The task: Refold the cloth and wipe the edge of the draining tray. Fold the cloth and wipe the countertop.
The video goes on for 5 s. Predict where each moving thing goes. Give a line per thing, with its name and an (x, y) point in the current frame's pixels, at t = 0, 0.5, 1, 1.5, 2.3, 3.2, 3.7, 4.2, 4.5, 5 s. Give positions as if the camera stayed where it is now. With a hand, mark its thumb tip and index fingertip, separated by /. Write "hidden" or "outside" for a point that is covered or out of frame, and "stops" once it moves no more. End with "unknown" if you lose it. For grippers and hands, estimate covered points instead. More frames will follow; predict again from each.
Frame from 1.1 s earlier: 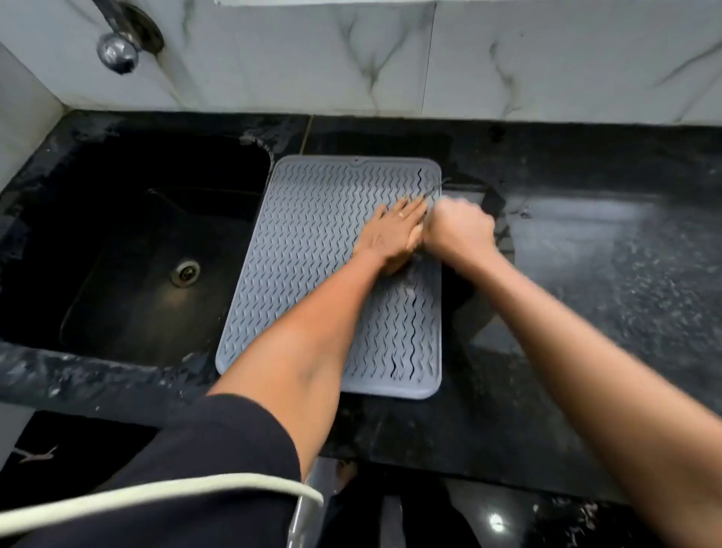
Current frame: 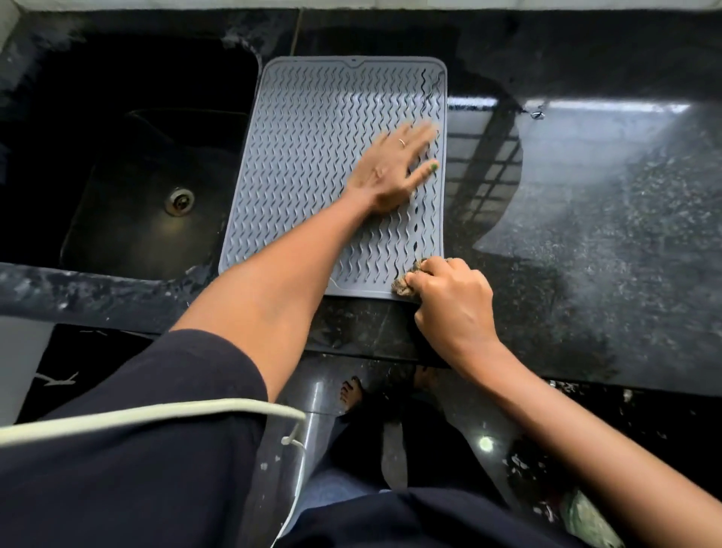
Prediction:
brown checked cloth: (408, 282) (393, 272) (218, 284) (360, 299) (404, 296) (309, 166) (268, 110) (269, 76) (288, 28) (297, 51)
left hand: (434, 164)/(435, 129) (425, 177)/(435, 147) (267, 170)/(279, 157) (304, 203)/(286, 167) (343, 199)/(327, 162) unknown
right hand: (435, 301)/(421, 289) (406, 272)/(394, 265) (247, 273)/(213, 271) (391, 294)/(352, 301) (428, 280)/(387, 290) unknown

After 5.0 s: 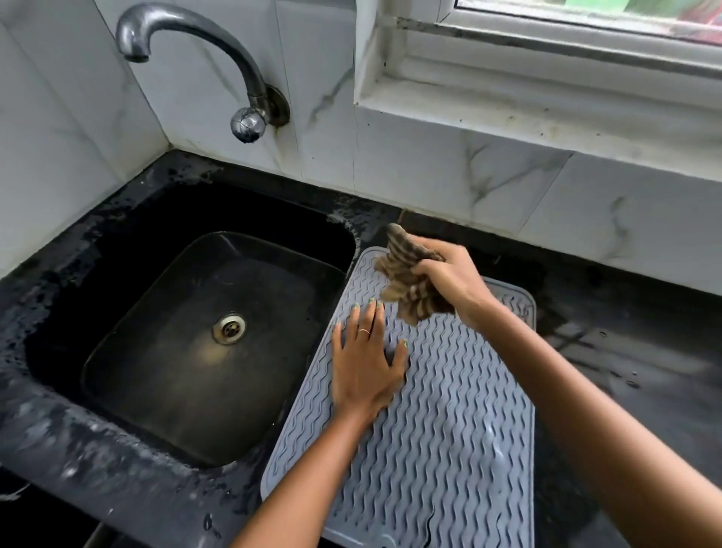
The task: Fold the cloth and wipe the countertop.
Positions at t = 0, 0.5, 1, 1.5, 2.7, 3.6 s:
brown checked cloth: (411, 279) (452, 375) (477, 359) (545, 373) (595, 325) outside
left hand: (402, 340)/(379, 306) (437, 314)/(460, 341) (473, 303)/(454, 301) (514, 302)/(464, 253) (576, 177)/(518, 185) outside
right hand: (418, 272)/(396, 241) (466, 332)/(448, 319) (496, 368)/(497, 301) (541, 340)/(556, 249) (700, 268)/outside outside

